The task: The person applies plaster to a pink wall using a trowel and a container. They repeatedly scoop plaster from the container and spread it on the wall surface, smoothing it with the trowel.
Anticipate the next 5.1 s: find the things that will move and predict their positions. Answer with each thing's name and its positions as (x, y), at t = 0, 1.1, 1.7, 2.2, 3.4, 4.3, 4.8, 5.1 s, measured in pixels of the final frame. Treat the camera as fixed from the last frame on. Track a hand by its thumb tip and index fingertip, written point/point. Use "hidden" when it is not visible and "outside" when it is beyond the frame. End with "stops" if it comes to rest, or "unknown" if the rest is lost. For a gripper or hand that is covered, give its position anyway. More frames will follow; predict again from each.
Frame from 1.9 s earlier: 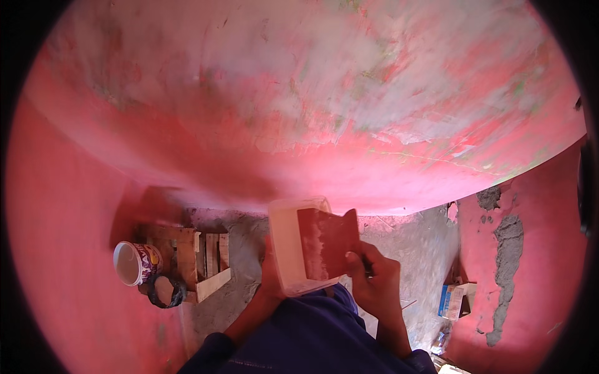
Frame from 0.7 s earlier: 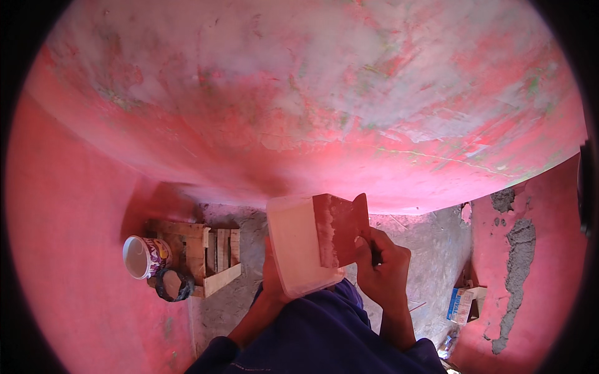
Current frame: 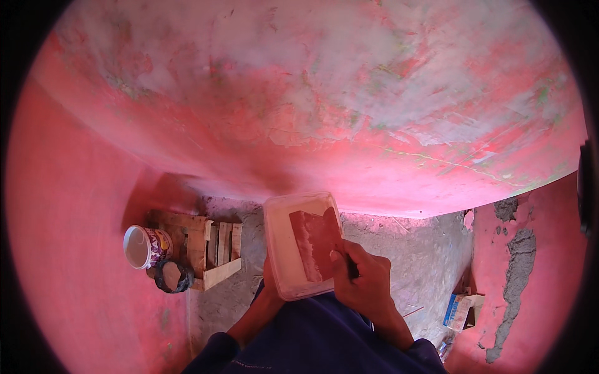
flat red plastering trowel: (317, 242) (340, 237) (329, 233) (327, 240) (315, 232) (334, 230) (341, 230) (333, 231)
left hand: (270, 246)/(293, 236) (267, 239)/(304, 228) (266, 240)/(306, 231) (266, 241)/(301, 230) (267, 236)/(303, 226) (262, 236)/(288, 224) (258, 236)/(295, 223) (260, 234)/(297, 223)
right hand: (336, 254)/(338, 243) (355, 249)/(358, 241) (346, 239)/(345, 231) (345, 249)/(349, 241) (334, 239)/(335, 231) (360, 241)/(360, 232) (364, 252)/(370, 247) (361, 249)/(366, 243)

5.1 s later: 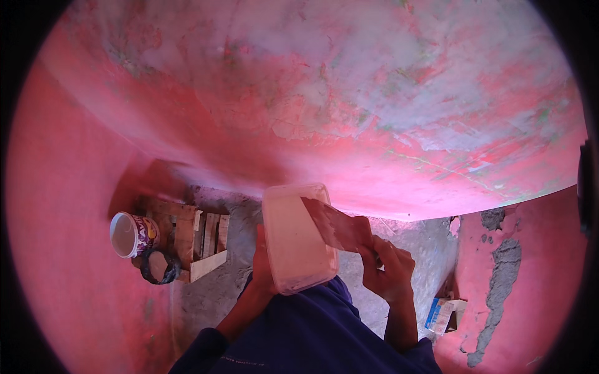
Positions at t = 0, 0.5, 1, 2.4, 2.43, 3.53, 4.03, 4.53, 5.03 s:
clear rectangular plastic plaster container: (299, 239) (296, 237) (297, 237) (296, 239) (297, 239) (286, 237) (288, 244) (302, 228) (287, 234)
flat red plastering trowel: (336, 227) (334, 241) (334, 229) (297, 234) (297, 234) (326, 229) (330, 224) (404, 207) (429, 160)
left hand: (257, 227)/(296, 218) (255, 229)/(291, 218) (258, 227)/(294, 216) (263, 228)/(298, 221) (263, 228)/(298, 221) (263, 239)/(281, 229) (277, 244)/(291, 237) (276, 234)/(297, 225) (282, 251)/(289, 232)
right hand: (363, 247)/(368, 241) (356, 261)/(360, 252) (354, 254)/(359, 247) (319, 242)/(313, 239) (320, 241)/(314, 238) (354, 240)/(344, 244) (348, 250)/(344, 242) (402, 225)/(404, 217) (438, 167)/(436, 162)

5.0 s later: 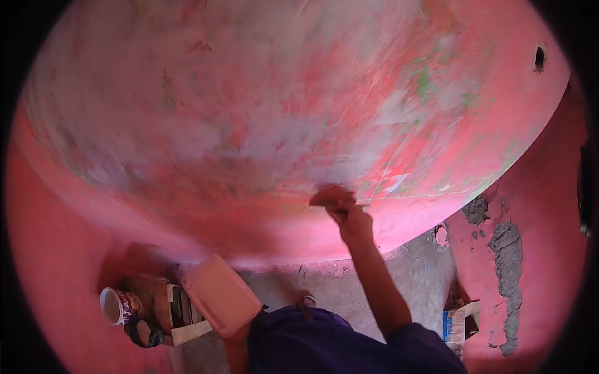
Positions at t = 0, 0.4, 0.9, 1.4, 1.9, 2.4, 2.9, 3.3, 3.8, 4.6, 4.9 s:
clear rectangular plastic plaster container: (222, 295) (220, 294) (210, 292) (211, 295) (210, 290) (208, 294) (205, 292) (203, 292) (211, 295) (211, 298) (216, 297)
flat red plastering trowel: (332, 199) (344, 177) (331, 207) (360, 223) (341, 164) (334, 236) (354, 200) (339, 207) (375, 210) (346, 232) (353, 233)
left hand: (218, 310)/(225, 294) (204, 307)/(214, 291) (193, 306)/(205, 288) (212, 313)/(204, 294) (196, 301)/(205, 283) (188, 304)/(201, 289) (198, 306)/(199, 288) (210, 312)/(198, 292) (200, 313)/(203, 292) (205, 314)/(204, 299) (208, 313)/(209, 296)
right hand: (344, 203)/(342, 198) (366, 184)/(361, 180) (345, 211)/(342, 206) (361, 234)/(359, 223) (364, 166)/(356, 164) (334, 239)/(330, 237) (361, 217)/(356, 211) (356, 208)/(350, 211) (381, 231)/(374, 228) (355, 250)/(352, 248) (356, 256)/(352, 252)

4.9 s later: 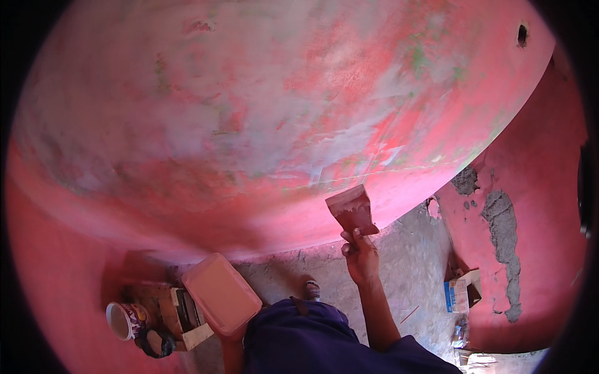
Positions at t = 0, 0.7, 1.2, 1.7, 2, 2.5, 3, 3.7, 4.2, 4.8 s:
clear rectangular plastic plaster container: (222, 294) hidden hidden hidden hidden hidden hidden (246, 291) (259, 298) (259, 299)
flat red plastering trowel: (352, 210) (340, 187) (327, 217) (321, 188) (337, 177) (324, 232) (346, 196) (363, 189) (370, 195) (379, 205)
right hand: (358, 232)/(353, 230) (342, 199)/(344, 195) (330, 224)/(328, 223) (324, 201)/(320, 196) (337, 190)/(334, 187) (324, 236)/(322, 237) (349, 204)/(347, 203) (364, 194)/(361, 195) (375, 204)/(373, 201) (379, 215)/(377, 211)

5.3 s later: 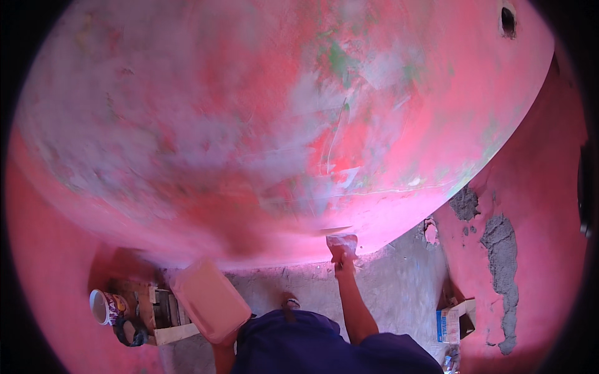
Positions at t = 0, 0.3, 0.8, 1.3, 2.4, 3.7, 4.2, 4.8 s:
clear rectangular plastic plaster container: (210, 300) (206, 298) (208, 300) hidden hidden (191, 295) (199, 296) (204, 296)
flat red plastering trowel: (343, 247) (355, 185) (355, 229) (345, 247) (312, 248) (193, 291) (182, 289) (189, 292)
right hand: (346, 248)/(344, 247) (360, 205)/(358, 201) (361, 239)/(360, 237) (351, 244)/(351, 246) (333, 265)/(332, 259) (204, 290)/(209, 277) (193, 289)/(197, 279) (199, 292)/(204, 283)

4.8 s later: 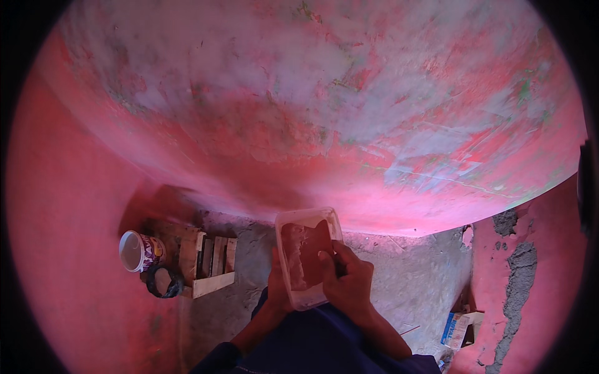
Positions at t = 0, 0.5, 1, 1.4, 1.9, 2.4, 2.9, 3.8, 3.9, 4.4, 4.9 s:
clear rectangular plastic plaster container: (310, 258) (310, 257) (292, 247) (264, 243) (240, 237) (236, 234) (229, 234) stops
flat red plastering trowel: (308, 253) (313, 254) (343, 231) (358, 216) (372, 134) (351, 184) (381, 131) (382, 142) (374, 188) (396, 118) (412, 171)
left hand: (274, 250)/(307, 241) (270, 248)/(306, 238) (280, 255)/(290, 239) (237, 244)/(259, 234) (215, 242)/(234, 230) (212, 240)/(231, 228) (206, 241)/(227, 227) (204, 248)/(218, 230) (207, 249)/(219, 230) (196, 247)/(214, 230) (201, 243)/(219, 229)
right hand: (325, 255)/(329, 245) (338, 249)/(335, 243) (366, 242)/(362, 237) (365, 227)/(363, 222) (395, 131)/(387, 128) (358, 193)/(357, 192) (411, 142)/(405, 137) (387, 171)/(382, 163) (379, 204)/(374, 198) (422, 104)/(410, 101) (416, 197)/(409, 188)

